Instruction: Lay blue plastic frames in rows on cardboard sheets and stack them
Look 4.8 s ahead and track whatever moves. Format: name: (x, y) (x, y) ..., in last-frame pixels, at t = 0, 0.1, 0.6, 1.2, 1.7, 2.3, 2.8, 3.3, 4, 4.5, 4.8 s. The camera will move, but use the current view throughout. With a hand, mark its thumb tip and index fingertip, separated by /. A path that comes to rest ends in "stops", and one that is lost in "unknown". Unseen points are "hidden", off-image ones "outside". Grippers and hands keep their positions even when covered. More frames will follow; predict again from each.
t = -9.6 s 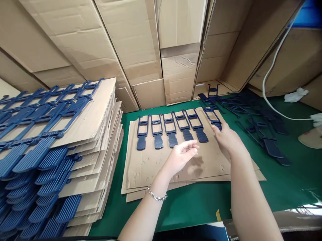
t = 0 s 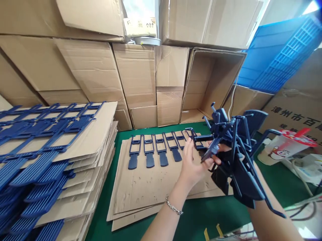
bunch of blue plastic frames: (235, 153) (220, 154) (192, 165) (196, 165) (178, 159) (175, 163) (175, 163) (171, 164) (166, 162) (166, 161) (164, 165)
blue plastic frame with ribbed paddle: hidden hidden hidden hidden hidden hidden (168, 141) (163, 142) (156, 143) (155, 137) (152, 140)
right hand: (212, 147)/(214, 152) (202, 149)/(202, 153) (186, 152)/(180, 149) (184, 153)/(184, 157) (169, 151)/(168, 150) (168, 156)/(167, 150) (173, 152)/(167, 130) (170, 147)/(171, 148) (163, 142)/(170, 146) (161, 138)/(162, 143) (157, 137)/(156, 139)

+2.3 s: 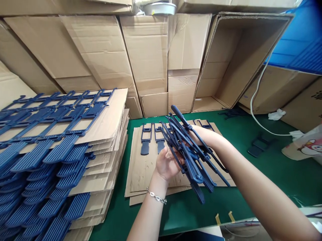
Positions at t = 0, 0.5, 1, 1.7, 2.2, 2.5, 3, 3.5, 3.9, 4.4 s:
bunch of blue plastic frames: (189, 151) (188, 152) (184, 152) (179, 150) (179, 149) (176, 152) (178, 151) (182, 152) (181, 150) (173, 147)
blue plastic frame with ribbed paddle: hidden (181, 129) (176, 129) (169, 130) (168, 125) (164, 127) (170, 127) (172, 127) (174, 126) (246, 138)
left hand: (168, 147)/(182, 147) (169, 140)/(182, 139) (162, 140)/(180, 139) (158, 142)/(174, 140) (157, 144)/(167, 141) unknown
right hand: (181, 144)/(179, 138) (185, 141)/(179, 117) (184, 135)/(184, 136) (176, 130)/(184, 134) (174, 126)/(175, 131) (169, 125)/(168, 127) (180, 126)/(178, 128) (185, 128)/(182, 128) (181, 124)/(179, 127) (246, 141)/(249, 135)

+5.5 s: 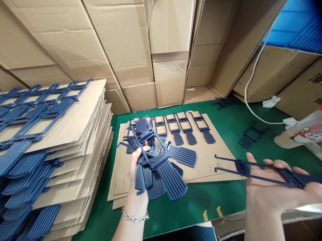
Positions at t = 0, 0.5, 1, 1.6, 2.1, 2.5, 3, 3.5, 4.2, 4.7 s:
bunch of blue plastic frames: (153, 157) (152, 159) (151, 160) (153, 161) (153, 159) (153, 158) (154, 158) (155, 160) (158, 160) (160, 161)
blue plastic frame with ribbed paddle: (279, 174) (239, 176) (235, 173) (226, 163) (220, 158) (219, 166) (219, 166) (219, 158) (222, 157) (222, 160)
blue plastic frame with ribbed paddle: (159, 159) (158, 162) (158, 163) (160, 163) (159, 162) (159, 161) (160, 161) (161, 162) (165, 163) (170, 165)
right hand: (313, 183)/(292, 159) (232, 181)/(246, 180) (237, 191)/(267, 191) (225, 179)/(235, 173) (216, 158)/(225, 147) (199, 136)/(200, 129) (197, 138)/(199, 130) (209, 147)/(217, 133) (213, 157)/(223, 138) (231, 152)/(231, 140)

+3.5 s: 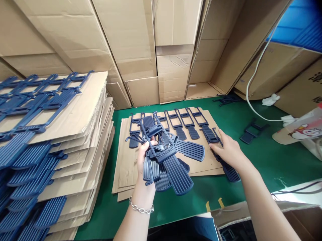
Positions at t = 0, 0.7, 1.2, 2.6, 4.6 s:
bunch of blue plastic frames: (161, 153) (164, 153) (165, 154) (149, 154) (153, 154)
blue plastic frame with ribbed paddle: (167, 155) (170, 155) (175, 158) (207, 162) (204, 158)
left hand: (149, 144)/(154, 145) (153, 142)/(157, 139) (157, 143)/(162, 144) (137, 142)/(143, 136) (143, 140)/(147, 137)
right hand: (210, 142)/(218, 129) (215, 151)/(224, 133) (236, 145)/(236, 134) (209, 172)/(212, 162) (205, 165)/(209, 154)

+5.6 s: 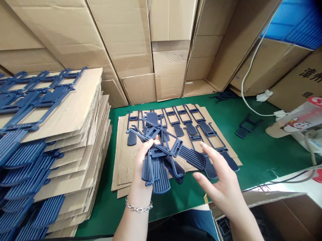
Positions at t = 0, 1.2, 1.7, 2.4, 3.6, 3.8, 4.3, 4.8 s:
bunch of blue plastic frames: (157, 153) (149, 151) (148, 152) (149, 152) stops
blue plastic frame with ribbed paddle: (177, 147) (200, 152) (200, 156) (198, 160) (188, 156) stops
left hand: (152, 139)/(156, 136) (137, 144)/(142, 134) (136, 143)/(140, 135) (137, 143)/(142, 135) (140, 142)/(144, 136) (140, 142)/(144, 136) (142, 142)/(145, 136) (143, 141)/(146, 136)
right hand: (196, 171)/(202, 145) (211, 164)/(203, 158) (210, 167)/(204, 162) (208, 171)/(203, 163) (190, 170)/(192, 162) (190, 169)/(192, 161) (190, 172)/(193, 162) (190, 172)/(192, 162)

